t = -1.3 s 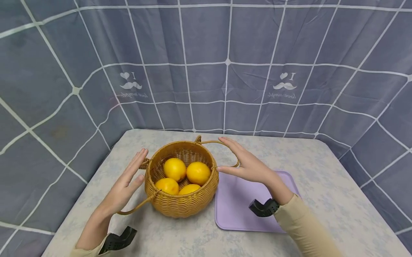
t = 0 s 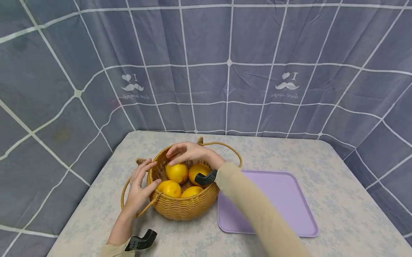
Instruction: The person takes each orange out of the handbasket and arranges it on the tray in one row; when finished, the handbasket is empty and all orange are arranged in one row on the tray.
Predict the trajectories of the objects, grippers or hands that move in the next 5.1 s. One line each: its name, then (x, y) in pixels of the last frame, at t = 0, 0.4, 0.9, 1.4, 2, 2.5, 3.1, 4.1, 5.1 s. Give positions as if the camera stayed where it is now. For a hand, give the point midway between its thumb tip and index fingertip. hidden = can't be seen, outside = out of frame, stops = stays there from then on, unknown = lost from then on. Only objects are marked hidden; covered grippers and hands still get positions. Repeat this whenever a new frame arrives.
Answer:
orange: (176, 172) (176, 172) (177, 172) (177, 173) (178, 173) (177, 173) (177, 172) (175, 168) (191, 157)
right hand: (167, 160) (168, 164) (170, 168) (173, 170) (172, 172) (172, 172) (171, 171) (169, 165) (190, 153)

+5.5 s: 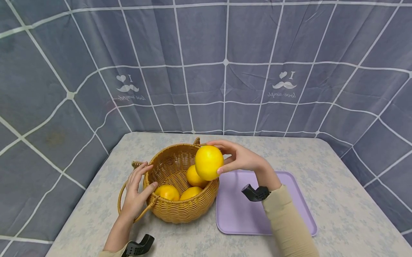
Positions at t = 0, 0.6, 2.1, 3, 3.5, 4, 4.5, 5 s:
orange: (209, 162) (228, 178) (229, 190) stops
right hand: (209, 158) (231, 175) (230, 187) (229, 189) (228, 185) (228, 186) (232, 185) (242, 168)

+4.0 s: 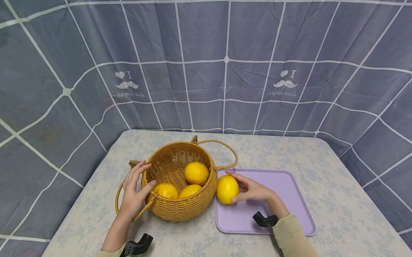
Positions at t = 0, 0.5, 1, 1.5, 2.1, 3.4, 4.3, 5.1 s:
right hand: (227, 185) (232, 185) (242, 168) (218, 153) (181, 148) (169, 172) (174, 177) (180, 182)

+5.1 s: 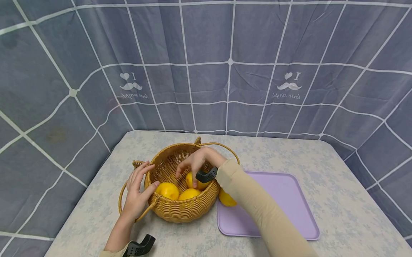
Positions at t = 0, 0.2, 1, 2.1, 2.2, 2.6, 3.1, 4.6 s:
orange: (196, 180) (187, 180) (183, 177) (196, 160) (203, 160) (227, 170) (248, 179) (255, 191)
right hand: (182, 183) (183, 183) (177, 179) (191, 158) (197, 159) (223, 166) (247, 176) (254, 188)

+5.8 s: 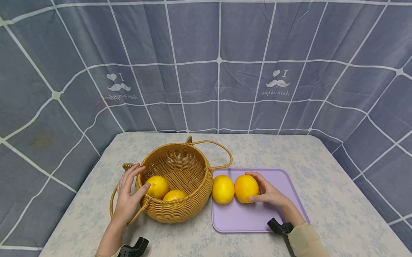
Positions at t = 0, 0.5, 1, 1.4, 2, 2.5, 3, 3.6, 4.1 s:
right hand: (245, 186) (245, 187) (245, 186) (245, 186) (249, 181) (250, 168) (225, 152) (178, 143) (153, 139)

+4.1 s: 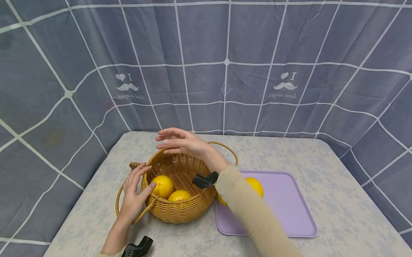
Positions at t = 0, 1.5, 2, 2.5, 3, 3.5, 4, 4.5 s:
orange: (162, 187) (162, 187) (162, 186) (166, 187) (169, 186) (170, 182) (176, 170) (194, 158)
right hand: (160, 139) (153, 180) (155, 186) (158, 187) (161, 186) (163, 181) (170, 168) (192, 156)

